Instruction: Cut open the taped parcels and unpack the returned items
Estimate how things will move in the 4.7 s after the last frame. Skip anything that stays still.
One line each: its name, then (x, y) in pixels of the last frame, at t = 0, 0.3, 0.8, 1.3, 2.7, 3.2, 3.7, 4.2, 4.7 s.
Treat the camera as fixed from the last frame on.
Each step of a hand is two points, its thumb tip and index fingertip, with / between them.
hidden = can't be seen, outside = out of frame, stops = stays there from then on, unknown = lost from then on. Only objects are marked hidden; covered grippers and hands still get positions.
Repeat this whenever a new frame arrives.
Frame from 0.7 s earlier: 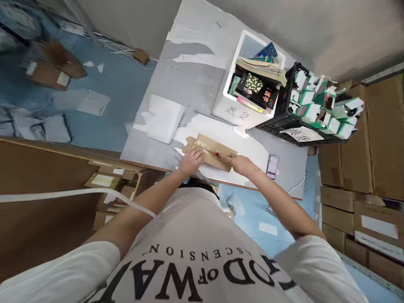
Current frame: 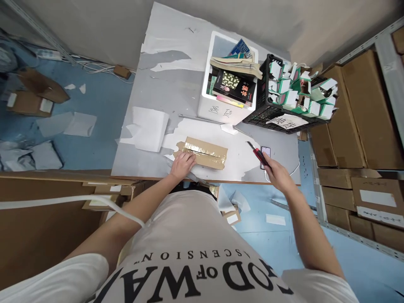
small taped cardboard box: (205, 153) (205, 153) (203, 153) (204, 157) (229, 210) hidden hidden hidden hidden
red and black utility knife: (259, 156) (238, 160) stops
white foam wrapping: (150, 129) (150, 129) (150, 129) (179, 137) hidden hidden hidden hidden hidden
left hand: (196, 162)/(197, 157) (195, 165)/(197, 156) (174, 144)/(170, 139) (180, 152)/(184, 155) (232, 198)/(222, 195) (210, 164)/(210, 158) (138, 190)/(139, 179) (51, 285)/(65, 260) outside
right hand: (263, 167)/(260, 153) (238, 168)/(242, 161) (226, 161)/(233, 155) (219, 165)/(220, 162) (238, 228)/(237, 228) (239, 171)/(241, 165) (192, 156)/(192, 149) (143, 182)/(148, 169) (59, 230)/(61, 220)

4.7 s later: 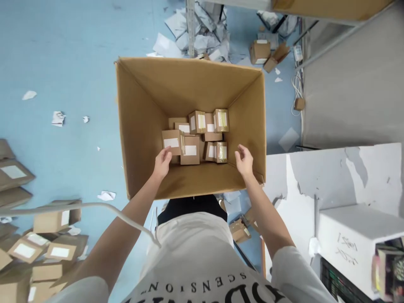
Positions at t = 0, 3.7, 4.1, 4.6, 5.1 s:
taped cardboard parcel with white labels: hidden (267, 198) (314, 261) (318, 262) (303, 244)
right hand: (237, 152)/(238, 146) (284, 241)/(289, 220) (307, 293)/(309, 279) (311, 288)/(311, 278) (295, 272)/(296, 261)

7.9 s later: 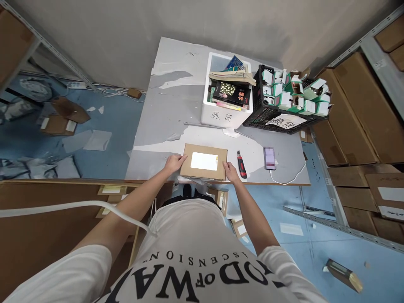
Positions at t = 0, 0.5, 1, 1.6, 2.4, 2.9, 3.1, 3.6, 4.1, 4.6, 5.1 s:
left hand: (187, 156)/(185, 164) (182, 173)/(182, 166) (184, 169)/(184, 169) (185, 156)/(184, 163) (184, 155)/(184, 160) (184, 169)/(186, 167) (184, 163)/(185, 164) (186, 151)/(184, 160) (185, 169)/(185, 166) (185, 156)/(184, 160) (186, 153)/(185, 156)
right hand: (224, 162)/(223, 167) (222, 181)/(223, 171) (221, 175)/(222, 169) (226, 163)/(225, 168) (227, 161)/(225, 166) (222, 174)/(221, 168) (224, 168)/(223, 167) (224, 156)/(223, 162) (222, 173)/(222, 166) (228, 160)/(227, 163) (236, 164)/(240, 161)

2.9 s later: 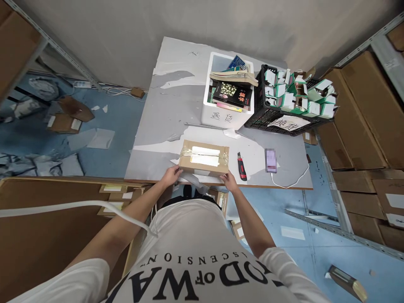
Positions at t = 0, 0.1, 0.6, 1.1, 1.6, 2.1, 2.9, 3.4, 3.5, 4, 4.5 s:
red and black utility knife: (242, 167) (242, 167) (242, 167) (242, 167) (242, 167) (240, 162) (197, 152) (236, 157) (239, 159) (237, 166) (237, 169)
left hand: (183, 171)/(185, 168) (183, 165)/(184, 165) (185, 152)/(183, 161) (184, 170)/(184, 166) (183, 158)/(183, 161) (185, 154)/(184, 157) (195, 169)/(203, 163) (196, 168)/(202, 163) (196, 168)/(203, 163) (204, 173)/(202, 147) (203, 171)/(202, 146)
right hand: (221, 176)/(221, 170) (223, 170)/(223, 169) (224, 157)/(223, 164) (221, 174)/(222, 167) (227, 163)/(226, 165) (236, 166)/(240, 162) (201, 157)/(193, 151) (241, 161)/(229, 157) (249, 163)/(236, 158) (238, 169)/(240, 159) (239, 171)/(239, 161)

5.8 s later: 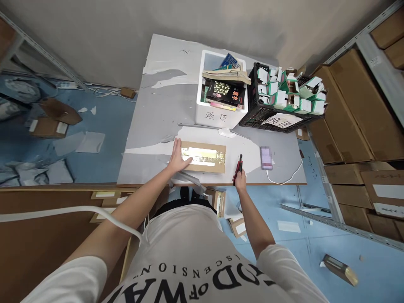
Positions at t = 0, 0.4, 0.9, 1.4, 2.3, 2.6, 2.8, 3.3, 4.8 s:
red and black utility knife: (238, 170) (231, 165) (223, 136) (230, 148) (224, 181) (237, 156) (229, 145) (231, 152) (232, 182)
left hand: (191, 159)/(181, 139) (180, 150)/(180, 145) (189, 176)/(187, 173) (191, 175)/(187, 172) (198, 134)/(199, 134) unknown
right hand: (237, 171)/(236, 167) (234, 165)/(231, 164) (225, 136)/(224, 138) (231, 149)/(229, 148) (227, 182)/(226, 177) (238, 157)/(237, 156) (230, 144)/(229, 145) (232, 153)/(230, 150) (232, 183)/(229, 172)

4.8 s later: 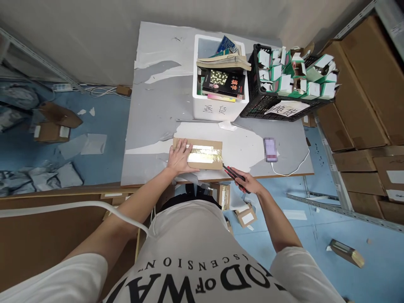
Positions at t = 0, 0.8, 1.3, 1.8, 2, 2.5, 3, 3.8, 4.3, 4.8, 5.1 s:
red and black utility knife: (235, 177) (190, 164) (197, 160) (230, 160) (233, 160) (243, 157) (236, 154) (232, 162) (228, 169) stops
left hand: (198, 169)/(192, 143) (190, 171)/(198, 166) (188, 171)/(197, 166) (188, 170)/(197, 165) (188, 171)/(197, 165) (192, 169)/(196, 163) (185, 170)/(196, 163) (189, 171)/(197, 163) (174, 169)/(176, 143) (172, 164)/(177, 146) (187, 162)/(187, 160)
right hand: (235, 178)/(231, 166) (210, 162)/(197, 153) (217, 156)/(202, 153) (252, 161)/(232, 155) (255, 161)/(234, 156) (245, 164)/(248, 155) (233, 157)/(238, 148) (211, 129)/(215, 127) (208, 168)/(206, 154) (208, 182)/(203, 173) (207, 160)/(204, 160)

